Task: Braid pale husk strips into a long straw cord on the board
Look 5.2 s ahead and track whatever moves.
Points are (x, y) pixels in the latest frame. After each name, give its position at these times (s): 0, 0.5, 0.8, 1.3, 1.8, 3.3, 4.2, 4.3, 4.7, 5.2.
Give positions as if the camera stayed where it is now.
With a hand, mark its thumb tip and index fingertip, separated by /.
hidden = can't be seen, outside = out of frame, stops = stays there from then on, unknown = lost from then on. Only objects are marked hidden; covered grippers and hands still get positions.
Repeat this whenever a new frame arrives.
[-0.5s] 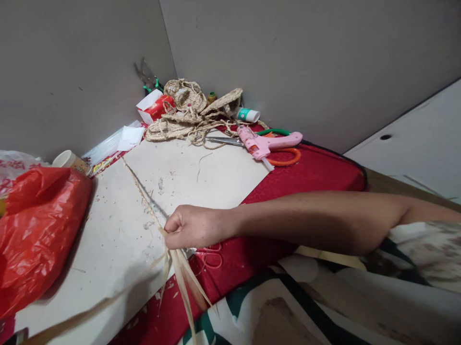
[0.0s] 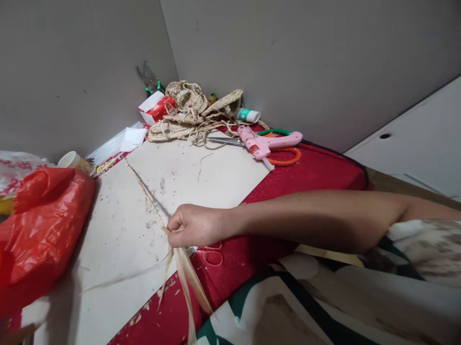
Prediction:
braided straw cord: (154, 208) (153, 206) (154, 207) (151, 211) (151, 212) (152, 216) (153, 216) (153, 216) (155, 220) (158, 218)
thin husk sliver: hidden hidden (140, 279) (137, 248) stops
right hand: (174, 242)/(188, 234) (161, 245)/(179, 247) (160, 248)/(168, 261) (162, 254)/(168, 262) (160, 256)/(169, 263) (169, 254)/(185, 253) (173, 251)/(178, 262) (169, 252)/(180, 260) (164, 253)/(182, 253) (168, 254)/(171, 264)

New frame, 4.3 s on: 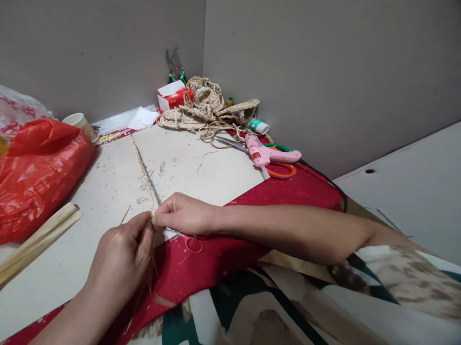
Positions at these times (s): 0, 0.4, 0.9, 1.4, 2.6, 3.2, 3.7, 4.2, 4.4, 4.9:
left hand: (153, 228)/(158, 229) (156, 226)/(162, 226) (167, 241)/(145, 210) (158, 220)/(159, 229) (168, 216)/(162, 232) (163, 218)/(161, 228) (161, 223)/(160, 233) (158, 237)/(155, 248) (160, 249)/(165, 243) (150, 225)/(155, 219)
right hand: (156, 224)/(164, 233) (152, 221)/(169, 223) (156, 222)/(158, 230) (160, 226)/(170, 228) (170, 227)/(174, 233) (160, 210)/(167, 217) (147, 226)/(171, 228) (154, 222)/(165, 236) (155, 227)/(170, 234) (155, 224)/(159, 233)

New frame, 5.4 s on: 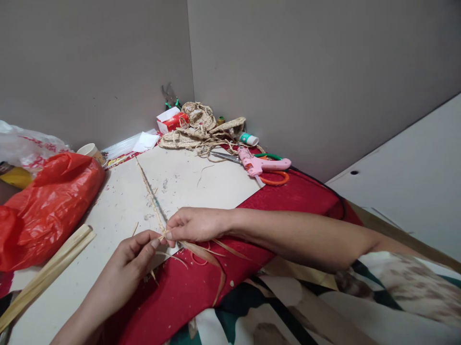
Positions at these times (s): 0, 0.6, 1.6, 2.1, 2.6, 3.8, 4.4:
thin husk sliver: (135, 230) (135, 230) (49, 314) hidden hidden (99, 260) (99, 260)
left hand: (161, 240)/(167, 248) (149, 249)/(147, 264) (91, 246)/(88, 241) (90, 246)/(86, 251) (161, 226)/(167, 228) (163, 241)/(159, 236) (155, 241)/(157, 241)

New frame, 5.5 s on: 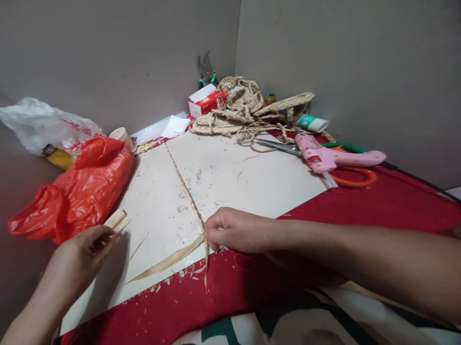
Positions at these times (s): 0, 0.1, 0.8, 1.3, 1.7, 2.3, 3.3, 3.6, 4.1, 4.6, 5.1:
braided straw cord: (192, 202) (190, 200) (191, 199) (190, 196) (191, 191) stops
wide pale husk leaf: (114, 224) (113, 227) (106, 243) (153, 251) (182, 260) (185, 265) (196, 268) (180, 263) (146, 254) (114, 244) (114, 244)
right hand: (214, 241)/(217, 253) (214, 241)/(216, 253) (214, 240)/(217, 252) (214, 238)/(217, 249) (211, 236)/(214, 249) (210, 236)/(209, 251) (208, 237)/(218, 247) (212, 235)/(218, 245) (213, 236)/(217, 248) (208, 234)/(216, 249) (207, 238)/(212, 250)

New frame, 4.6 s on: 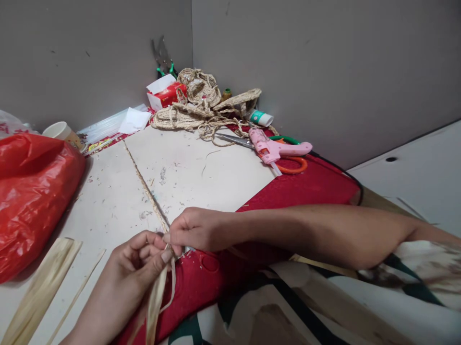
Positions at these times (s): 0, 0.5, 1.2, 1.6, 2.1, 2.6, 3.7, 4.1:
left hand: (174, 252)/(170, 256) (157, 246)/(155, 252) (154, 242)/(149, 251) (166, 243)/(158, 253) (167, 244)/(166, 251) (174, 251)/(163, 252) (169, 242)/(165, 250) (171, 252)/(160, 255)
right hand: (172, 243)/(181, 257) (172, 247)/(178, 258) (175, 247)/(175, 258) (174, 246)/(176, 259) (172, 251)/(179, 260) (174, 246)/(180, 259) (177, 247)/(184, 257) (176, 250)/(189, 251)

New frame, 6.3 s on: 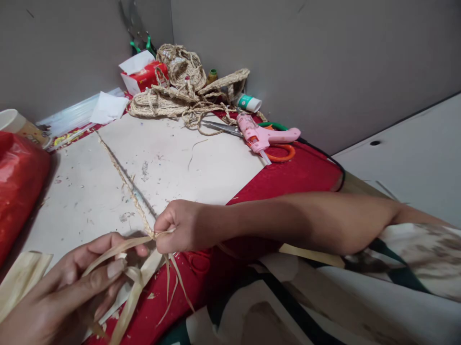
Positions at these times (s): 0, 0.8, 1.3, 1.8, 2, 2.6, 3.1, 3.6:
braided straw cord: (133, 196) (131, 201) (126, 196) (123, 204) (122, 204) (123, 201) stops
right hand: (163, 250)/(177, 248) (165, 250)/(178, 251) (156, 255)/(171, 256) (148, 271)/(172, 258) (152, 274)/(171, 260) (162, 266)/(164, 270) (156, 268)/(172, 262) unknown

